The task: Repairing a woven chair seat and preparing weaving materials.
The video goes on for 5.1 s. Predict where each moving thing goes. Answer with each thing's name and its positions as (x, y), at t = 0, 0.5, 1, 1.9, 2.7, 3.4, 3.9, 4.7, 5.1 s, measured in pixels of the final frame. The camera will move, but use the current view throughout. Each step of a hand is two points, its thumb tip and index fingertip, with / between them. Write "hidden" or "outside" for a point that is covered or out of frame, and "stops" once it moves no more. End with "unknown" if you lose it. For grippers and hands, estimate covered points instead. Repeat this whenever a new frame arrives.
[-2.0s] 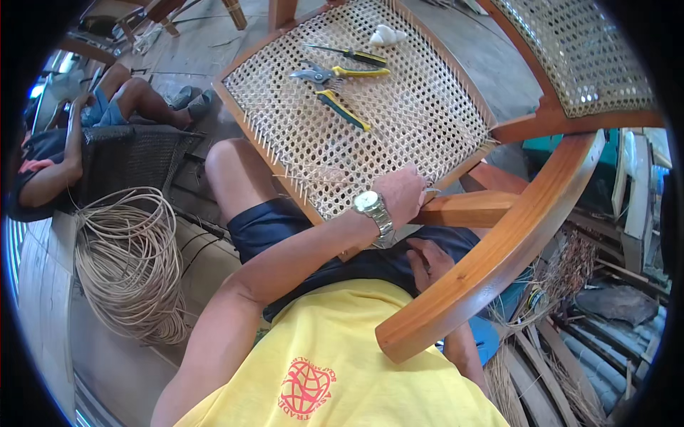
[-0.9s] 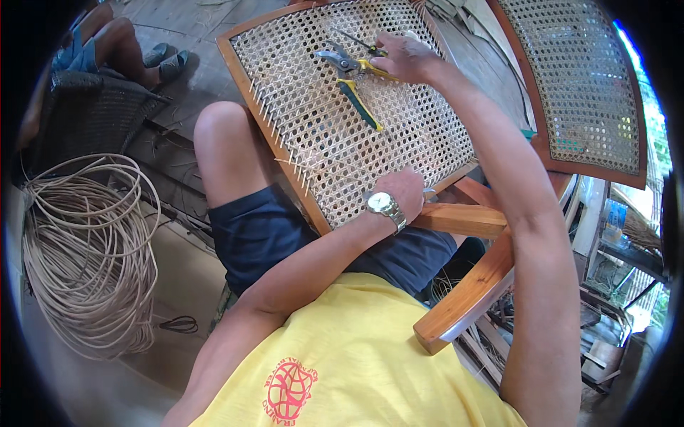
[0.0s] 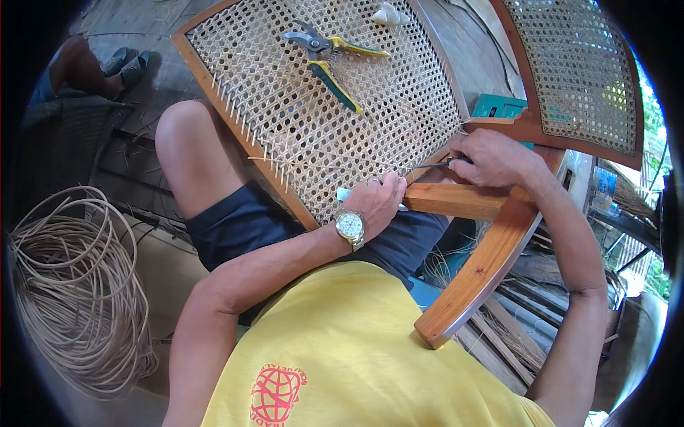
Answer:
black and yellow screwdriver: (449, 163) (445, 167) (446, 172) (434, 174) (432, 178) (433, 186) (432, 180) stops
flat silver metal blade tool: (376, 201) (387, 188) (404, 181) (400, 175) (404, 177) (291, 163) (268, 171) (314, 182) (297, 161)
thin cane strand: (299, 165) (299, 165) (299, 165) (299, 165) (299, 165) (321, 165) (308, 169) (351, 168) (340, 167)
left hand: (392, 197)/(399, 180) (400, 182)/(396, 182) (402, 184)/(396, 177) (394, 175)/(387, 177) (397, 179)/(391, 177) (288, 166)/(282, 156) (267, 167)/(262, 156) (339, 194)/(338, 203) (306, 157)/(294, 166)
right hand: (458, 163)/(466, 160) (449, 169)/(455, 163) (451, 173)/(457, 170) (444, 172)/(446, 169) (435, 184)/(440, 178) (431, 194)/(438, 180) (434, 184)/(438, 173) stops

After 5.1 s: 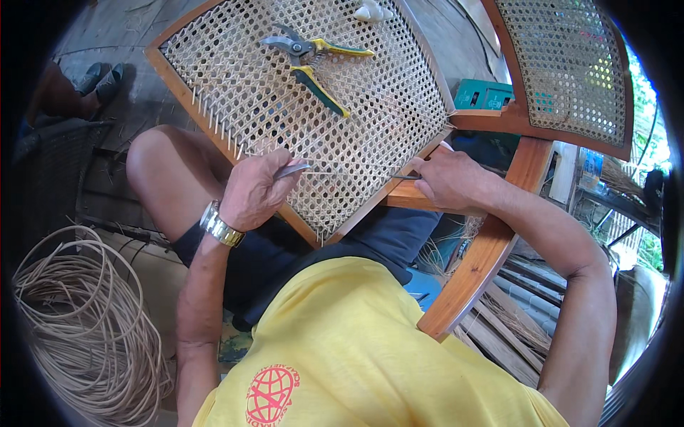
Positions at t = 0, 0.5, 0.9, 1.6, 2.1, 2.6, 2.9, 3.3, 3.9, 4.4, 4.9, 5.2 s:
wooden armchair with woven cane seat: (363, 114) (363, 114) (363, 114) (394, 123) (366, 116) (374, 116) (379, 119) (385, 124) (348, 112) (363, 115) stops
black and yellow screwdriver: (421, 178) (418, 178) (427, 181) (427, 181) (439, 161) (452, 139) (403, 48) (377, 55) stops
flat silver metal blade tool: (286, 171) (281, 164) (276, 163) (375, 173) (439, 183) (427, 105) (415, 59) (400, 79) (383, 164) (274, 175) (247, 184) (284, 181)
thin cane strand: (331, 174) (331, 175) (332, 175) (318, 173) (307, 172) (307, 172) (307, 172) (307, 172) (307, 172) (318, 174) (316, 177) (327, 168)
left hand: (296, 167)/(284, 176) (296, 162)/(279, 172) (292, 159)/(277, 172) (384, 159)/(360, 146) (439, 191)/(451, 165) (462, 159)/(457, 135) (425, 70)/(405, 55) (397, 89)/(394, 75) (379, 174)/(369, 166) (277, 172)/(278, 162) (265, 188)/(251, 184) (285, 184)/(275, 186)
right hand: (421, 182)/(426, 170) (418, 184)/(426, 173) (561, 124)/(550, 108) (558, 202)/(552, 181) (497, 164)/(497, 142) (539, 141)/(521, 134) (539, 138)/(525, 130) (539, 145)/(531, 133) (553, 160)/(552, 147) (364, 253)/(363, 243) (319, 164)/(313, 161) (334, 158)/(333, 155)

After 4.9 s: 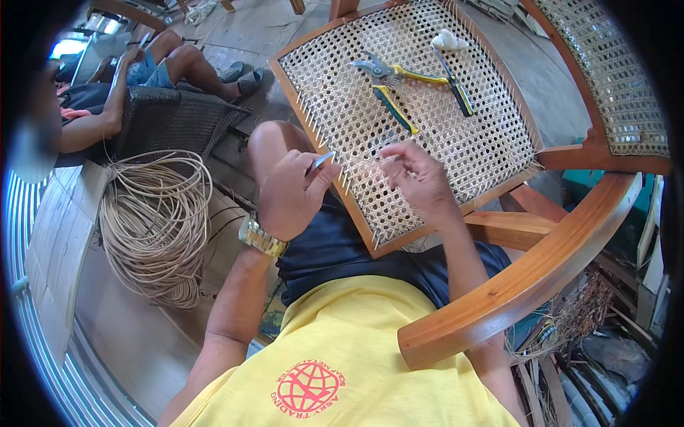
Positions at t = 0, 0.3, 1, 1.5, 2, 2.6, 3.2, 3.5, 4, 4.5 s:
flat silver metal blade tool: (317, 163) (360, 180) (376, 185) (384, 182) (377, 181) (368, 179) (363, 179) (361, 179) (357, 179) hidden
thin cane strand: (363, 163) (390, 171) (396, 181) (392, 180) (345, 182) (383, 176) (381, 175) (340, 181) (368, 173) (367, 170)
left hand: (330, 169)/(323, 167) (359, 181)/(353, 184) (372, 188)/(360, 192) (379, 183)/(370, 180) (323, 163)/(302, 171) (362, 179)/(352, 179) (378, 177)/(359, 184) (321, 169)/(300, 177) (351, 176)/(342, 178) (362, 173)/(352, 176)
right hand: (383, 165)/(381, 164) (407, 171)/(409, 169) (417, 171)/(421, 173) (401, 177)/(407, 176) (390, 183)/(395, 165) (403, 173)/(405, 174) (392, 180)/(394, 177) (372, 171)/(373, 162) (385, 171)/(391, 171) (372, 167)/(378, 166)

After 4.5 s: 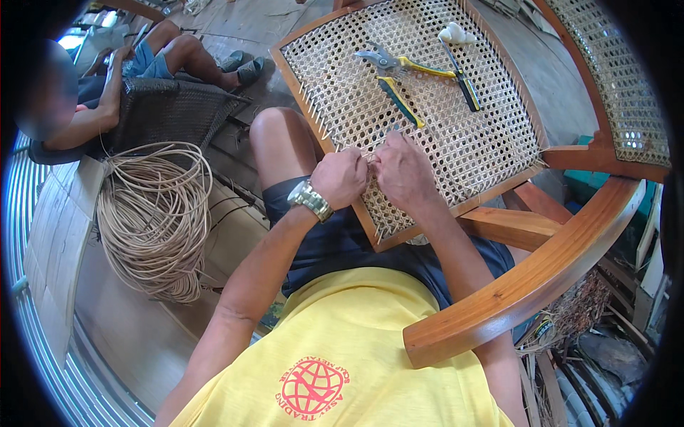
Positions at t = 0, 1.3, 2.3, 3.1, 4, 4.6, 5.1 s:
flat silver metal blade tool: hidden (346, 161) hidden (343, 163) (347, 161) (320, 153) (298, 147)
thin cane strand: (371, 163) (355, 156) (344, 168) (351, 158) (353, 161) (355, 157) (340, 165)
left hand: (365, 165)/(355, 168) (341, 161)/(333, 164) (322, 146)/(305, 153) (337, 160)/(328, 162) (346, 162)/(334, 164) (349, 154)/(334, 163) (314, 148)/(298, 152)
right hand: (376, 160)/(382, 159) (370, 158)/(374, 157) (372, 169)/(372, 157) (362, 156)/(368, 154) (362, 157)/(366, 157) (360, 159)/(365, 156) (365, 168)/(366, 157)

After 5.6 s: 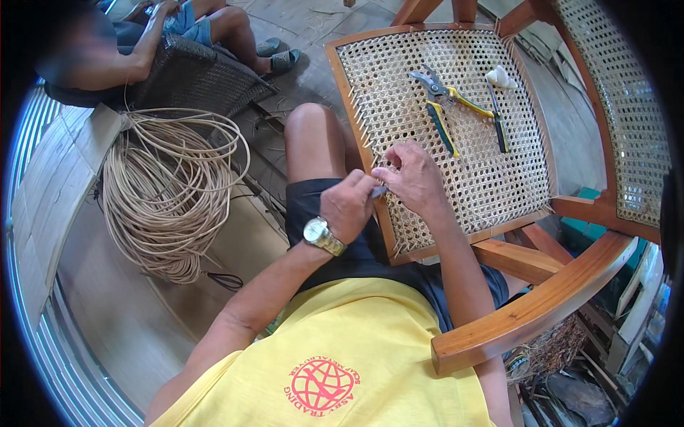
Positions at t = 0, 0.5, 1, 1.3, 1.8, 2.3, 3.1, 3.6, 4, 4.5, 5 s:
yellow and green pruning shears: (440, 98) (440, 98) (440, 98) (442, 97) (405, 202) (382, 188) (455, 157) stops
flat silver metal blade tool: (375, 192) (356, 163) hidden hidden hidden hidden hidden (364, 162) (365, 164) (370, 165) (366, 174)
thin cane strand: (376, 179) (374, 165) (379, 159) (371, 160) (367, 158) (364, 153) (371, 164) (372, 162) stops
left hand: (376, 188)/(373, 184) (366, 169)/(359, 168) (369, 154)/(357, 154) (360, 157)/(359, 149) (357, 154)/(355, 152) (358, 155)/(355, 154) (358, 161)/(357, 149) (366, 164)/(367, 157) (366, 166)/(366, 159) (370, 172)/(374, 159) (370, 171)/(368, 158)
right hand: (379, 171)/(391, 160) (384, 164)/(386, 162) (420, 125)/(452, 92) (430, 122)/(456, 88) (420, 205)/(401, 202) (381, 199)/(380, 198) (393, 170)/(404, 155) (379, 171)/(381, 166) (384, 168)/(387, 167) stops

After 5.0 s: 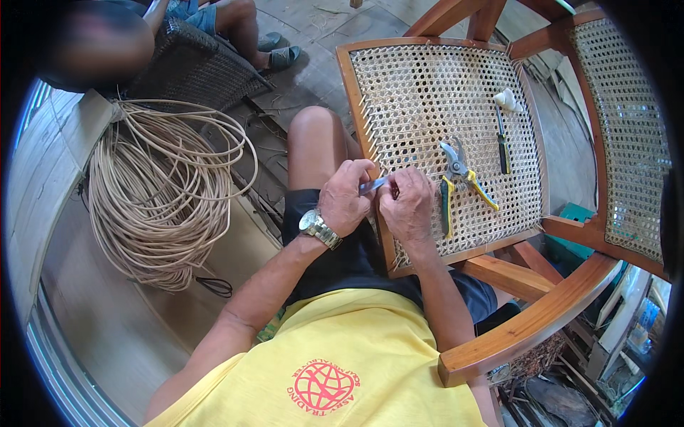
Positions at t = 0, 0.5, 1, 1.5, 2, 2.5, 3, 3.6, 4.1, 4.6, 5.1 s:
flat silver metal blade tool: (370, 186) (332, 173) (336, 176) (343, 180) (356, 188) (372, 198) (389, 208) (410, 205) (401, 193) (397, 189) (400, 187)
thin cane strand: (382, 174) (333, 153) (341, 151) (351, 154) (358, 156) hidden hidden hidden hidden hidden hidden
left hand: (373, 183)/(373, 170) (355, 169)/(349, 163) (360, 171)/(353, 165) (365, 175)/(361, 170) (372, 180)/(365, 174) (376, 193)/(370, 179) (386, 183)/(415, 196) (373, 179)/(392, 155) (376, 181)/(392, 162) (377, 178)/(385, 164) (376, 176)/(385, 164)
right hand: (386, 185)/(391, 184) (385, 181)/(388, 180) (389, 177)/(391, 179) (389, 177)/(393, 178) (387, 171)/(395, 173) (420, 182)/(423, 179) (392, 207)/(371, 211) (413, 209)/(413, 197) (403, 199)/(406, 194) (403, 195)/(405, 195) (411, 194)/(411, 195)

